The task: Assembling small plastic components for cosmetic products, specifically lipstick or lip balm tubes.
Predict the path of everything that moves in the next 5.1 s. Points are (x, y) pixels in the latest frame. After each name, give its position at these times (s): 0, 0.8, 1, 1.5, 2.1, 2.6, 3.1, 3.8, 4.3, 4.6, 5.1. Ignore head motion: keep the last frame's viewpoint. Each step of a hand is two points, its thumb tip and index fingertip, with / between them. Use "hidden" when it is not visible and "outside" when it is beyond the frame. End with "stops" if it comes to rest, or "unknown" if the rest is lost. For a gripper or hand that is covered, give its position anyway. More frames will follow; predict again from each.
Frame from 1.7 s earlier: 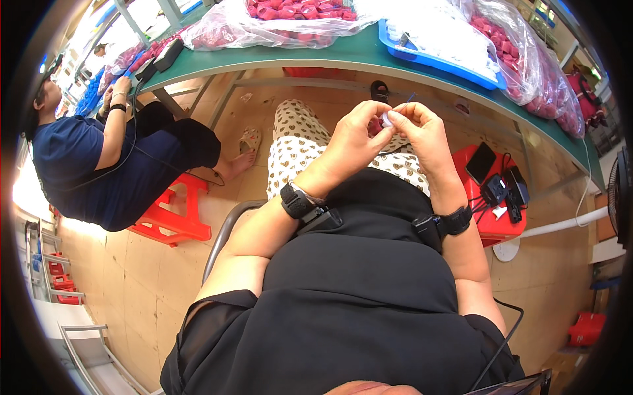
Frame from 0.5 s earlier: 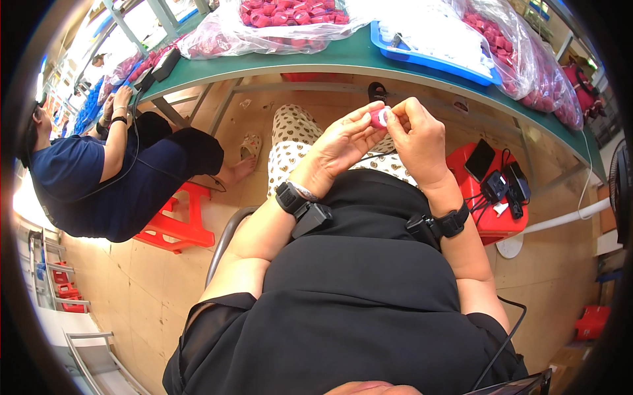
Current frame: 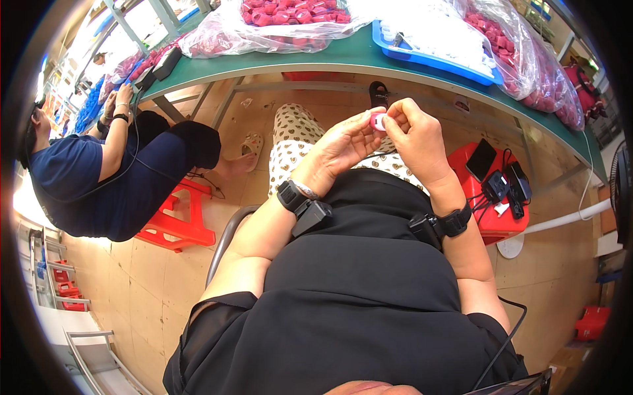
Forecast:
left hand: (368, 112)/(382, 110) (368, 114)/(385, 117) (372, 118)/(386, 120) (368, 115)/(382, 121) (368, 115)/(382, 121) (368, 114)/(381, 118) (381, 119)/(390, 119) (387, 120)/(392, 116) (391, 119)/(396, 108) (386, 122)/(390, 111) (383, 123)/(389, 117)
right hand: (385, 119)/(392, 117) (381, 123)/(387, 122) (381, 130)/(388, 126) (378, 129)/(381, 125) (377, 129)/(380, 126) (379, 126)/(378, 122) (381, 134)/(379, 115) (384, 126)/(383, 123) stops

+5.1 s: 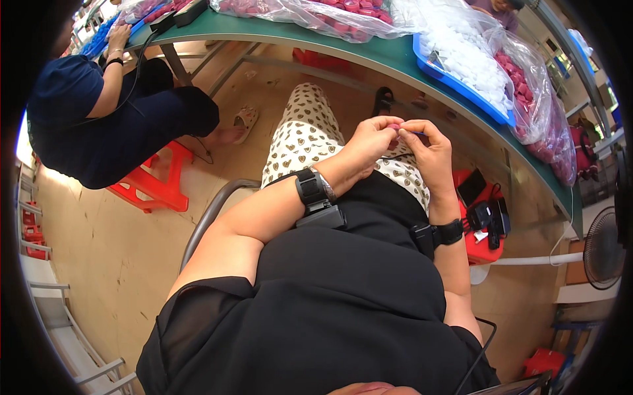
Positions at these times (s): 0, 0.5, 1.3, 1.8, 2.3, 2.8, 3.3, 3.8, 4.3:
pink plastic cap: (394, 128) (396, 128) (389, 129) (400, 128) (400, 131) (402, 134) (406, 122) hidden hidden
left hand: (399, 129)/(405, 125) (401, 127)/(399, 121) (394, 130)/(395, 124) (397, 129)/(402, 121) (400, 133)/(400, 123) (404, 141)/(404, 130) (406, 127)/(406, 114) (409, 10)/(407, 5) (457, 76)/(456, 73)
right hand: (404, 131)/(404, 129) (409, 127)/(408, 126) (400, 134)/(400, 133) (413, 126)/(412, 125) (411, 128)/(411, 126) (406, 137)/(405, 132) (408, 130)/(409, 116) (491, 103)/(491, 100) (521, 103)/(518, 91)

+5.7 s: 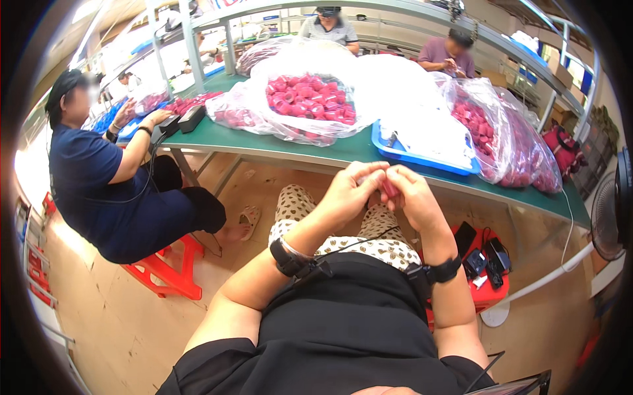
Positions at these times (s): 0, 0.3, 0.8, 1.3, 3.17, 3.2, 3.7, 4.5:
pink plastic cap: (390, 189) (386, 216) (387, 215) hidden hidden hidden hidden hidden
left hand: (381, 174)/(388, 166) (378, 196)/(383, 193) (377, 195)/(377, 192) (364, 180)/(370, 179) (362, 197)/(374, 196) (362, 198)/(373, 196) (362, 197)/(373, 195) (365, 201)/(373, 197)
right hand: (391, 173)/(383, 181) (383, 196)/(371, 199) (386, 199)/(381, 199) (402, 192)/(400, 191) (383, 208)/(385, 209) stops

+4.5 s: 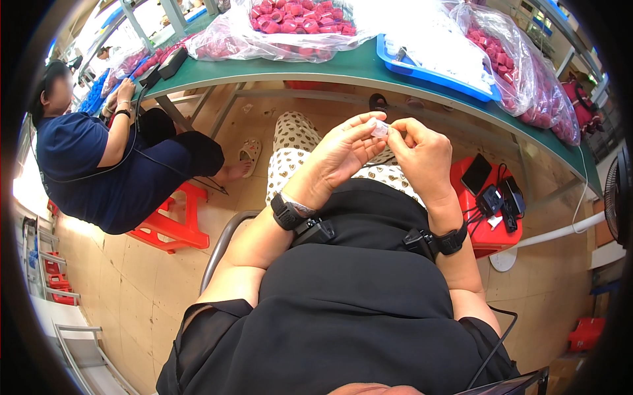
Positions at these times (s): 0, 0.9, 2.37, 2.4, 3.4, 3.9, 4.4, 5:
right hand: (391, 131)/(395, 132) (392, 132)/(395, 133) (393, 131)/(395, 132) (393, 131)/(395, 132) (391, 130)/(394, 133) (393, 131)/(394, 134) (387, 135)/(389, 136) (387, 134)/(381, 139)

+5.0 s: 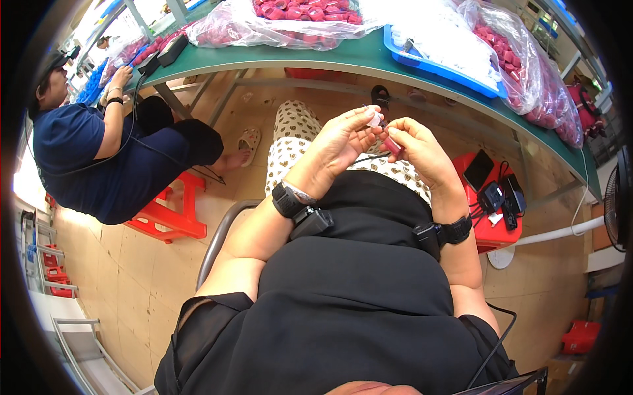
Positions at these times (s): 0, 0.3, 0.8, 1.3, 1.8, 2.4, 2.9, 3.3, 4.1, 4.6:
pink plastic cap: (393, 146) (392, 138) (397, 136) (402, 135) (407, 133) (408, 133) (408, 133) (408, 133) hidden hidden
left hand: (367, 112)/(375, 109) (374, 114)/(383, 113) (370, 110)/(381, 114) (366, 109)/(379, 114) (375, 112)/(384, 117) (381, 117)/(384, 118) (371, 108)/(382, 117) (370, 108)/(383, 117) (376, 115)/(385, 118) (379, 121)/(384, 118)

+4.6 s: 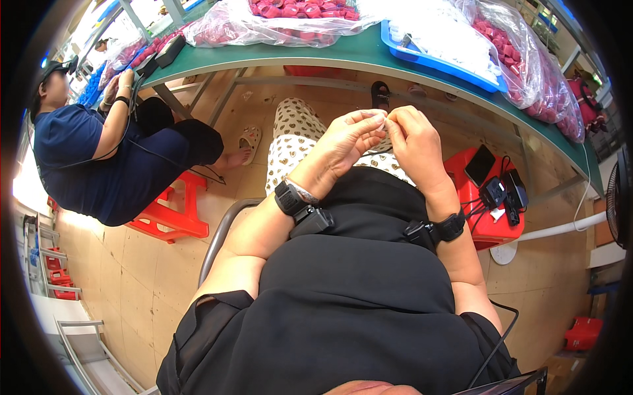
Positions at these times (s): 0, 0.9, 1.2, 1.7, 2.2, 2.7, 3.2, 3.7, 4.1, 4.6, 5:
pink plastic cap: hidden hidden (392, 125) (389, 122) (386, 119) (387, 118) (380, 120) (381, 119) (382, 121) stops
white plastic insert: (383, 122) (377, 124) (377, 122) (389, 123) (399, 118) (395, 114) (386, 120) (388, 120) (388, 123) (389, 124) hidden
left hand: (379, 117)/(384, 114) (388, 128)/(389, 118) (387, 130)/(381, 103) (389, 126)/(383, 104) (383, 118)/(381, 108) (381, 117)/(387, 111) (370, 113)/(386, 108) stops
right hand: (391, 121)/(394, 123) (388, 130)/(390, 126) (388, 127)/(389, 116) (393, 118)/(391, 118) (402, 110)/(402, 114) (401, 108)/(401, 111) (391, 118)/(395, 119) (393, 118)/(396, 120) (391, 121)/(397, 125) (387, 123)/(393, 121) (387, 123)/(391, 123)

